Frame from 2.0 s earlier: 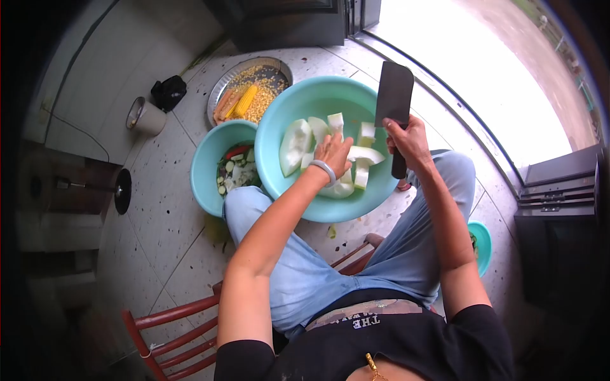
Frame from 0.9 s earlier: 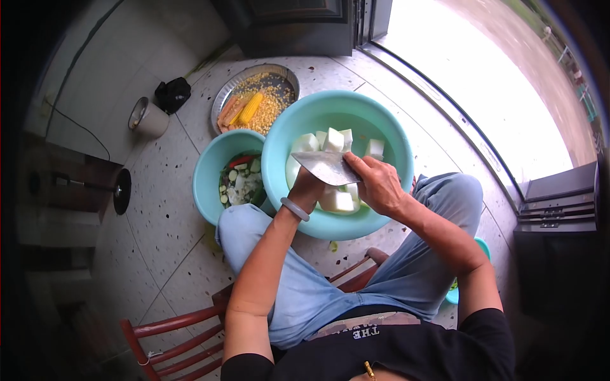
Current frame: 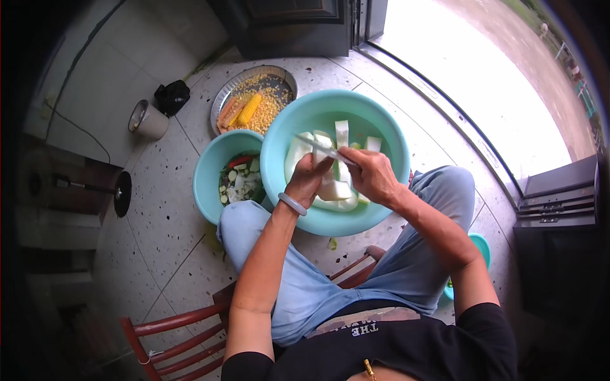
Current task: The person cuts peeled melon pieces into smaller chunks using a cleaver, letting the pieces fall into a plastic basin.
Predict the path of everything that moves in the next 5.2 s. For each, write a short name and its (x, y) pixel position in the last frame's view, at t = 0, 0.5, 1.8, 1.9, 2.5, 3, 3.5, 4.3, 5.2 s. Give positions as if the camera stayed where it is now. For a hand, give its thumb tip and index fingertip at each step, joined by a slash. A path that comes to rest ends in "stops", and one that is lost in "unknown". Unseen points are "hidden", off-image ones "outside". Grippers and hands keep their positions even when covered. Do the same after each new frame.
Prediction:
cleaver: (326, 150) (324, 154) (324, 166) (324, 156) (322, 169) (320, 161) (323, 158) (328, 153) (321, 167)
narrow peeled melon strip: (321, 150) (327, 156) (321, 182) (321, 178) (320, 183) (321, 176) (313, 172) (320, 171) (317, 158)
left hand: (333, 156)/(332, 153) (335, 164)/(334, 159) (325, 166)/(329, 160) (329, 168)/(327, 158) (326, 169)/(329, 165) (330, 170)/(325, 160) (317, 164)/(319, 161) (324, 168)/(323, 164) (326, 169)/(325, 173)
right hand: (350, 164)/(342, 152) (351, 167)/(344, 159) (350, 176)/(343, 164) (352, 170)/(348, 163) (347, 177)/(338, 164) (346, 172)/(341, 165) (347, 171)/(342, 164) (351, 165)/(350, 166) (347, 174)/(339, 167)

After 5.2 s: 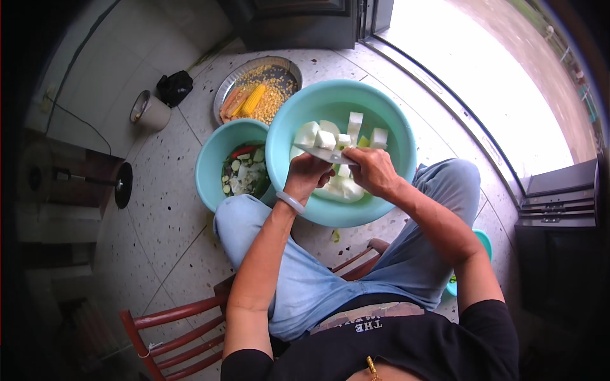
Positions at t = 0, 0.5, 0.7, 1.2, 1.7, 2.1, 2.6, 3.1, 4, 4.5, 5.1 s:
cleaver: (328, 155) (336, 151) (327, 157) (325, 162) (341, 129) (377, 103) (384, 105) (373, 111) (335, 156) (345, 135) (356, 128)
wide peeled melon wedge: (341, 190) (341, 190) (341, 190) (341, 190) (341, 190) (341, 190) (353, 187) (352, 185) (339, 164) (339, 164) (323, 158)
left hand: (333, 158)/(332, 162) (331, 160)/(328, 160) (331, 160)/(323, 164) (328, 160)/(322, 163) (330, 154)/(325, 146) (351, 159)/(338, 166) (341, 184)/(345, 169) (343, 193)/(341, 175) (336, 154)/(338, 152) (337, 161)/(338, 150) (313, 142)/(321, 135)
right hand: (354, 164)/(347, 156) (349, 158)/(346, 155) (351, 165)/(345, 157) (350, 170)/(346, 163) (361, 145)/(363, 147) (382, 127)/(382, 126) (387, 129)/(388, 129) (378, 135)/(378, 133) (360, 164)/(358, 155) (361, 149)/(364, 152) (363, 154)/(354, 143)

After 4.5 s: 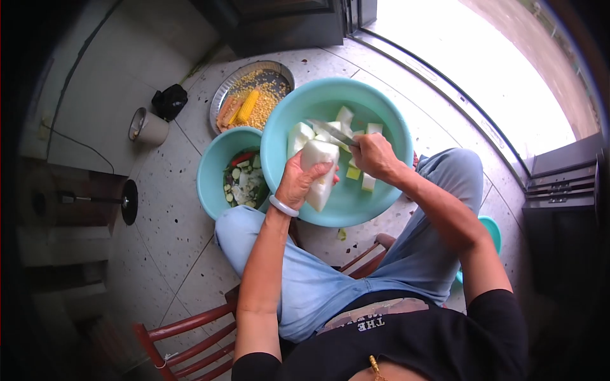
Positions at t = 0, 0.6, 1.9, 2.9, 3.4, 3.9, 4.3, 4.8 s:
cleaver: (337, 134) (347, 127) (315, 152) (344, 116) (343, 117) (349, 113) (340, 116) (347, 111)
wide peeled melon wedge: (319, 171) (308, 164) (300, 152) (315, 159) (313, 163) (315, 157) (315, 163) (315, 157)
left hand: (329, 163)/(330, 151) (304, 146)/(312, 138) (292, 145)/(290, 138) (316, 148)/(305, 139) (272, 145)/(280, 149) (242, 158)/(227, 145) (310, 153)/(305, 148) (234, 171)/(214, 157)
right hand: (355, 147)/(358, 150) (356, 152)/(346, 142) (341, 162)/(329, 143) (324, 152)/(325, 142) (321, 152)/(324, 143) (322, 145)/(324, 135) (319, 155)/(320, 142) (322, 146)/(323, 135)

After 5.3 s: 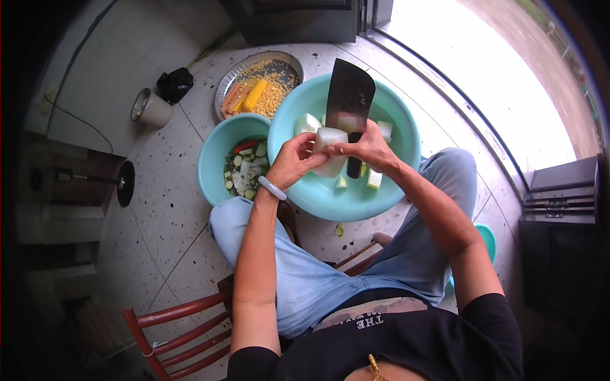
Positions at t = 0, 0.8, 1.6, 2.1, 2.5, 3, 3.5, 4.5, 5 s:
cleaver: (350, 101) (360, 148) (357, 160) (355, 165) (354, 164) (355, 163) (357, 168) (333, 146) (348, 127)
wide peeled melon wedge: (330, 151) (346, 165) (351, 173) (348, 171) (351, 171) (353, 166) (312, 137) (330, 136) (324, 139)
left hand: (327, 156)/(324, 141) (348, 173)/(341, 159) (348, 181)/(344, 170) (352, 182)/(348, 173) (354, 180)/(351, 166) (354, 175)/(349, 167) (308, 133)/(317, 128) (333, 144)/(327, 149) (332, 147)/(327, 134)
right hand: (331, 151)/(333, 127) (371, 167)/(368, 169) (366, 183)/(369, 190) (359, 189)/(361, 193) (354, 185)/(359, 190) (356, 185)/(358, 187) (366, 185)/(361, 168) (360, 161)/(353, 146) (365, 145)/(369, 149)

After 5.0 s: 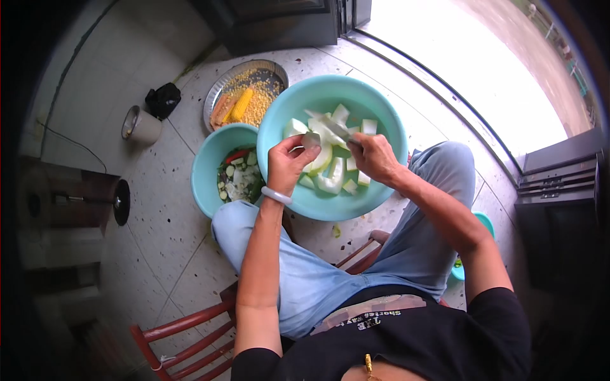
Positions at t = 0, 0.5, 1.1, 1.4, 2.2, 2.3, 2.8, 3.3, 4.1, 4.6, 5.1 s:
cleaver: (334, 128) (340, 123) (351, 114) (354, 108) (318, 148) (314, 153) (338, 121) (344, 106) (316, 136) (316, 137) (331, 121)
short peeled melon slice: (331, 177) (335, 173) (328, 156) (318, 147) (319, 139) (318, 138) (311, 153) (314, 161) (309, 143) stops
left hand: (319, 148)/(313, 137) (341, 190)/(331, 180) (329, 169)/(320, 157) (314, 146)/(303, 130) (311, 138)/(320, 132) (308, 140)/(316, 132) (304, 141)/(311, 134) (301, 141)/(315, 133) (305, 147)/(312, 148) (308, 150)/(312, 153) (309, 147)/(315, 140)
right hand: (352, 144)/(356, 147) (354, 142)/(357, 144) (356, 136)/(357, 140) (348, 136)/(348, 142) (346, 162)/(339, 144) (343, 164)/(338, 145) (353, 142)/(352, 141) (333, 139)/(336, 139) (338, 154)/(335, 148) (339, 154)/(341, 153) (345, 146)/(347, 146)

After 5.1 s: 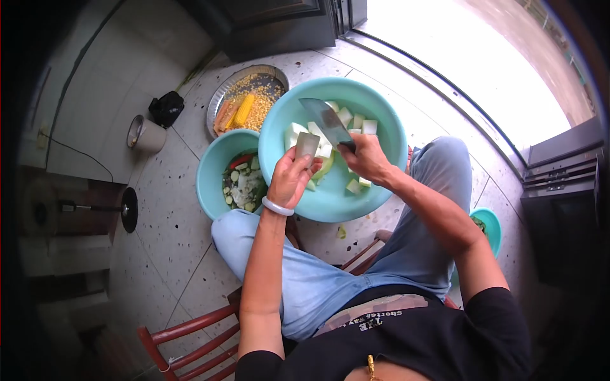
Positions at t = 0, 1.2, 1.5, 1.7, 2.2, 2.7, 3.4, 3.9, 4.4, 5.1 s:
cleaver: (328, 124) (313, 150) (317, 143) (326, 137) (363, 91) (360, 93) (342, 116) (332, 121) (313, 142) (311, 149)
large curved peeled melon wedge: (294, 135) (294, 135) (294, 135) (294, 135) (300, 141) (303, 150) (310, 143) (308, 134) (301, 134) (301, 130)
left hand: (306, 150)/(313, 143) (303, 148)/(305, 146) (304, 151)/(306, 148) (299, 144)/(302, 137) (293, 139)/(296, 121) (298, 150)/(296, 140) (293, 142)/(288, 140) (294, 134)/(299, 129) (295, 135)/(308, 136) (296, 136)/(308, 133)
right hand: (343, 147)/(345, 148) (335, 160)/(334, 154) (344, 160)/(346, 159) (351, 152)/(355, 155) (367, 118)/(369, 121) (365, 120)/(369, 122) (357, 139)/(358, 141) (344, 148)/(346, 148) (339, 158)/(338, 153) (339, 161)/(336, 157)

